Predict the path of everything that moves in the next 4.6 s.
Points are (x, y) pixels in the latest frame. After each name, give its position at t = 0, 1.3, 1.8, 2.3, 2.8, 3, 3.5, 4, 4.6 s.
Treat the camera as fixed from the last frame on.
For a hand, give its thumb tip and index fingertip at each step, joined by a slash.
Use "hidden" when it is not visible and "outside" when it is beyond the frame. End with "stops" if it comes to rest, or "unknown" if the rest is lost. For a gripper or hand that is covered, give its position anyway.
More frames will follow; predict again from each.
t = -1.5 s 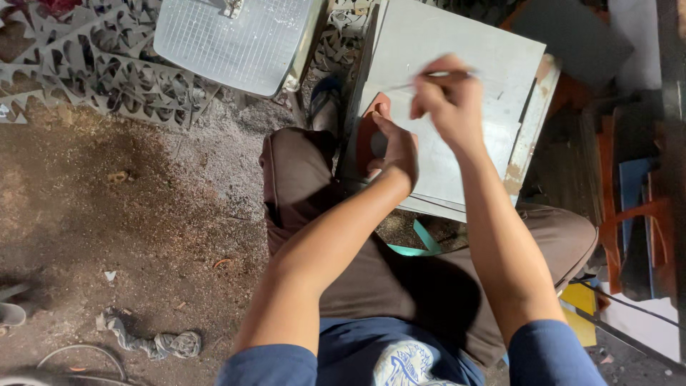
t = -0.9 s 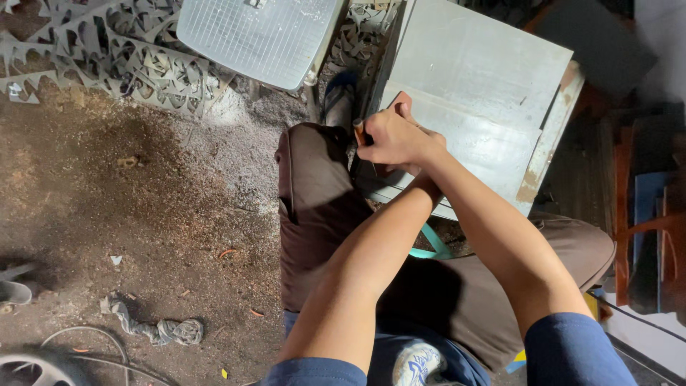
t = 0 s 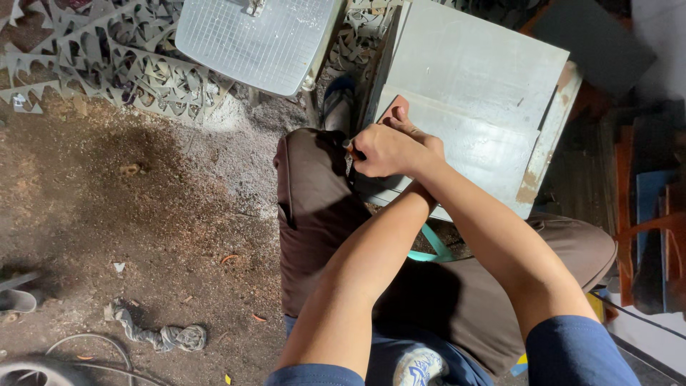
wooden-handled scribing awl: (349, 158) (359, 114) (365, 96) (374, 82) (406, 55) (414, 53) (450, 83) (447, 90) (443, 93)
flat curved reddish-brown template: (384, 129) (379, 147) (381, 144) (381, 145) (382, 140) (383, 140) (380, 135) stops
left hand: (385, 178)/(411, 154) (382, 173)/(414, 148) (382, 170)/(406, 136) (379, 169)/(404, 126) (377, 167)/(401, 123) (378, 170)/(402, 125) (396, 158)/(396, 138) (397, 147)/(395, 135) (396, 149)/(395, 135)
right hand: (359, 162)/(365, 156) (360, 123)/(371, 118) (364, 103)/(377, 98) (372, 88)/(385, 85) (401, 62)/(416, 64) (408, 62)/(420, 63) (441, 80)/(441, 82) (438, 86)/(437, 91) (434, 88)/(433, 95)

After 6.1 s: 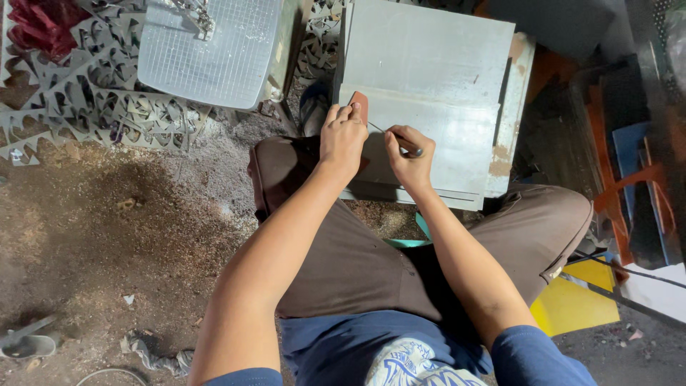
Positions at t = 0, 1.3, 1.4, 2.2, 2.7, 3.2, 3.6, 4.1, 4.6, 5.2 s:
wooden-handled scribing awl: (397, 139) (381, 157) (378, 158) (380, 162) (389, 149) (392, 148) (392, 152) (386, 153) (376, 161) (390, 149)
left hand: (350, 134)/(354, 125) (350, 123)/(353, 108) (347, 128)/(353, 112) (355, 121)/(353, 108) (357, 123)/(354, 107) (354, 122)/(353, 105) (348, 139)/(353, 107) (356, 121)/(354, 104) (347, 129)/(349, 120) (346, 129)/(347, 115)
right hand: (389, 134)/(388, 135) (376, 153)/(379, 150) (373, 157)/(377, 153) (372, 157)/(374, 154) (378, 144)/(380, 146) (386, 144)/(387, 146) (386, 147)/(389, 149) (379, 147)/(380, 145) (366, 155)/(369, 156) (379, 151)/(382, 153)

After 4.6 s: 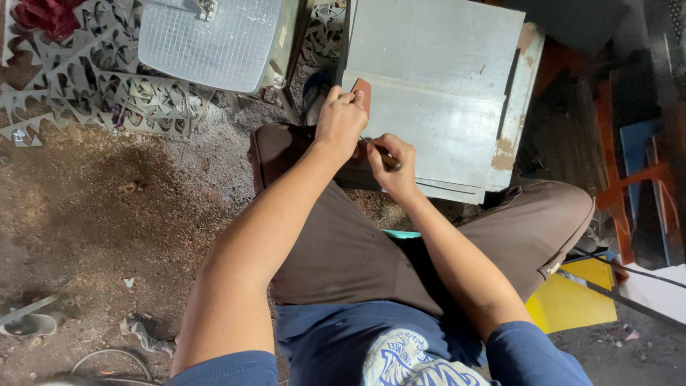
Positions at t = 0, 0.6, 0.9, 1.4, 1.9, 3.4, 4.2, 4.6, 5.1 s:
wooden-handled scribing awl: (381, 152) (395, 140) (406, 147) (399, 164) (395, 162) (358, 192) (366, 192) (376, 194) (484, 143)
left hand: (352, 119)/(354, 110) (350, 119)/(352, 104) (349, 123)/(353, 113) (351, 129)/(353, 117) (355, 148)/(354, 117) (354, 119)/(357, 114) (357, 118)/(358, 115) (353, 121)/(356, 117) (356, 124)/(355, 117)
right hand: (371, 145)/(374, 147) (384, 142)/(387, 144) (394, 146)/(397, 150) (389, 159)/(390, 164) (383, 159)/(383, 163) (349, 186)/(352, 186) (363, 194)/(363, 191) (374, 189)/(372, 189) (476, 135)/(478, 140)

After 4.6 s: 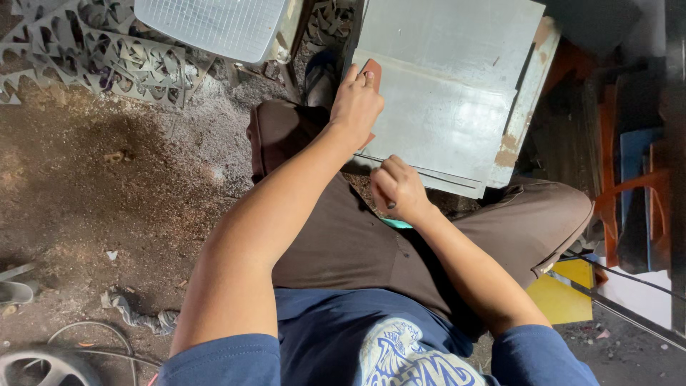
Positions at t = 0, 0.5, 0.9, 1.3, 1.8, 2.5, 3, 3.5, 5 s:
wooden-handled scribing awl: (381, 186) (495, 140) (519, 143) (524, 143) (503, 136) (423, 131) (462, 123) (468, 119) (415, 105)
flat curved reddish-brown template: (359, 98) (358, 94) (414, 123) (433, 126) (390, 136) (436, 114) (441, 116) (394, 75) (404, 115)
left hand: (359, 109)/(362, 105) (362, 112)/(361, 105) (416, 138)/(434, 101) (430, 151)/(447, 118) (415, 109)/(398, 73) (391, 84)/(389, 63) (428, 106)/(450, 80) (391, 100)/(381, 94) (366, 87)/(392, 79)
right hand: (379, 180)/(378, 179) (487, 132)/(489, 137) (515, 131)/(515, 137) (519, 129)/(520, 136) (496, 126)/(500, 127) (397, 159)/(412, 129) (427, 141)/(452, 116) (448, 130)/(466, 106) (391, 136)/(410, 96)

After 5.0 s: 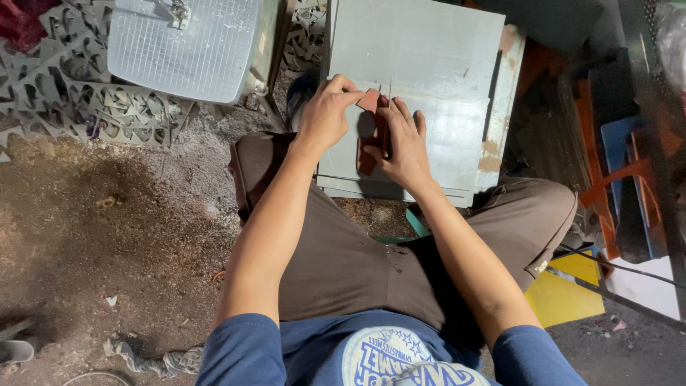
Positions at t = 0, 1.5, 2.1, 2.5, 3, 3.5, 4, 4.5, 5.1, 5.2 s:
left hand: (339, 106)/(363, 96) (342, 107)/(363, 96) (344, 108)/(364, 100) (345, 107)/(364, 99) (345, 106)/(364, 100) (357, 121)/(361, 95) (368, 146)/(377, 105) stops

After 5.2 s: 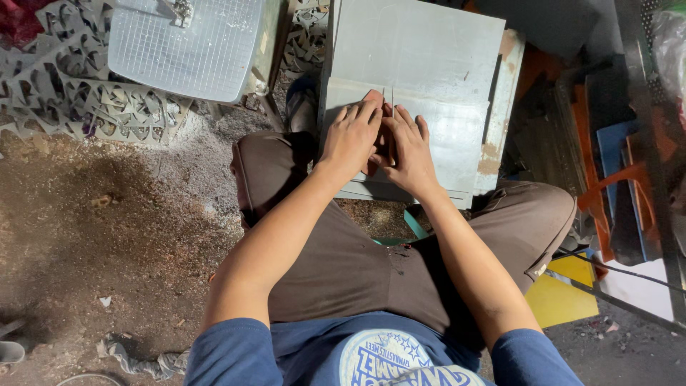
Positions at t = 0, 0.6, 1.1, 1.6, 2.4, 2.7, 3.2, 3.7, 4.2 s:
wooden-handled scribing awl: (392, 124) (393, 126) (388, 98) (383, 64) (366, 62) stops
left hand: (371, 148)/(377, 107) (372, 143)/(377, 114) (387, 150)/(390, 121) (369, 139)/(383, 113) (363, 135)/(386, 112) (364, 140)/(390, 116) (367, 143)/(393, 118) (375, 150)/(398, 123) (373, 147)/(396, 123)
right hand: (376, 157)/(383, 118) (376, 157)/(385, 120) (399, 149)/(408, 112) (379, 66)/(380, 69) (363, 60)/(373, 68) (363, 61)/(372, 69) (363, 62)/(370, 71) (364, 58)/(373, 67) (367, 50)/(374, 57)

